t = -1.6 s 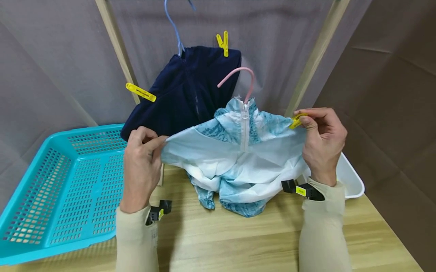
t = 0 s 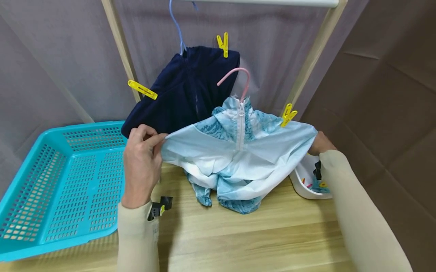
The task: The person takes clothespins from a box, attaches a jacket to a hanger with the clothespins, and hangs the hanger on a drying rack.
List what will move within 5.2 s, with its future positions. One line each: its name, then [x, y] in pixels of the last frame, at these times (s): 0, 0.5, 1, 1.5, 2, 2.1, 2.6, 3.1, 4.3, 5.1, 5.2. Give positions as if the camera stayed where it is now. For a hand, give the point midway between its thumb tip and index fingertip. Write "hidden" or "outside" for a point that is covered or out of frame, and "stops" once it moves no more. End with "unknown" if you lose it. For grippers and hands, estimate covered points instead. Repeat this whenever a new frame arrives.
light blue patterned jacket: [238, 154] [238, 153] [239, 154] [239, 153] [233, 156] [234, 156] [259, 152] [252, 153] [239, 155] [251, 157] [254, 156]
pink plastic hanger: [244, 95] [244, 95] [245, 95] [245, 95] [249, 97] [249, 97] [251, 98] [257, 101] [253, 100] [270, 92] [277, 90]
yellow clothespin: [288, 116] [288, 115] [287, 115] [287, 115] [292, 115] [290, 115] [289, 117] [292, 121] [292, 120] [316, 132] [321, 132]
yellow clothespin: hidden hidden hidden [312, 131] [248, 131] [244, 129] [198, 132] [194, 126] [189, 125] [205, 114] [211, 111]
left hand: [173, 135] [173, 135] [173, 135] [172, 135] [173, 135] [174, 135] [175, 135] [178, 136] [175, 136] [198, 133] [218, 142]

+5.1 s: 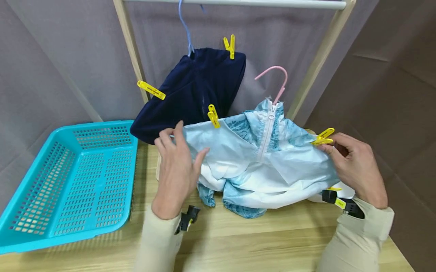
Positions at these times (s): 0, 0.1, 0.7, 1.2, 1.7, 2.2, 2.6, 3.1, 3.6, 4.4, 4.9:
light blue patterned jacket: [258, 160] [261, 160] [273, 152] [274, 147] [259, 154] [270, 149] [282, 146] [253, 134] [246, 145] [220, 163] [209, 159]
pink plastic hanger: [278, 97] [284, 95] [318, 86] [329, 82] [282, 81] [303, 70] [331, 54] [269, 60] [253, 69] [249, 71] [234, 80]
yellow clothespin: [324, 138] [328, 138] [354, 140] [356, 142] [311, 138] [331, 132] [346, 133] [259, 143] [228, 146] [202, 142] [195, 138]
yellow clothespin: [213, 116] [218, 113] [247, 95] [264, 80] [234, 87] [249, 77] [269, 61] [251, 61] [247, 66] [268, 78] [251, 88]
left hand: [206, 135] [225, 145] [258, 182] [236, 169] [227, 179] [226, 171] [243, 161] [250, 180] [215, 187] [180, 174] [177, 167]
right hand: [326, 147] [329, 147] [355, 150] [354, 153] [313, 157] [326, 150] [336, 153] [255, 159] [220, 162] [247, 176] [226, 182]

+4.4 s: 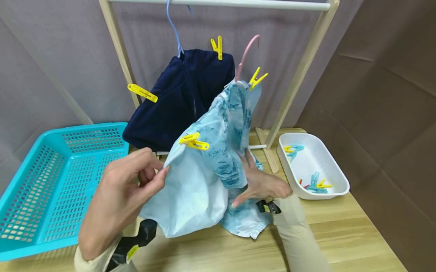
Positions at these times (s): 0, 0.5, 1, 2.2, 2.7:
light blue patterned jacket: [213, 162] [202, 159] [213, 143] [230, 118] hidden
pink plastic hanger: [238, 72] [224, 81] [234, 56] [251, 32] hidden
yellow clothespin: [194, 142] [187, 138] [193, 120] [215, 88] hidden
yellow clothespin: [257, 79] [241, 89] [257, 68] [277, 54] hidden
left hand: [172, 175] [169, 168] [178, 148] [199, 112] unknown
right hand: [239, 175] [219, 182] [254, 156] [259, 139] unknown

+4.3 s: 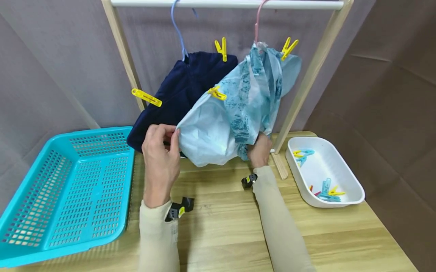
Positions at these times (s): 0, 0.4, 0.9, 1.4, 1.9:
right hand: [259, 141] [250, 141] [249, 146] [245, 148] unknown

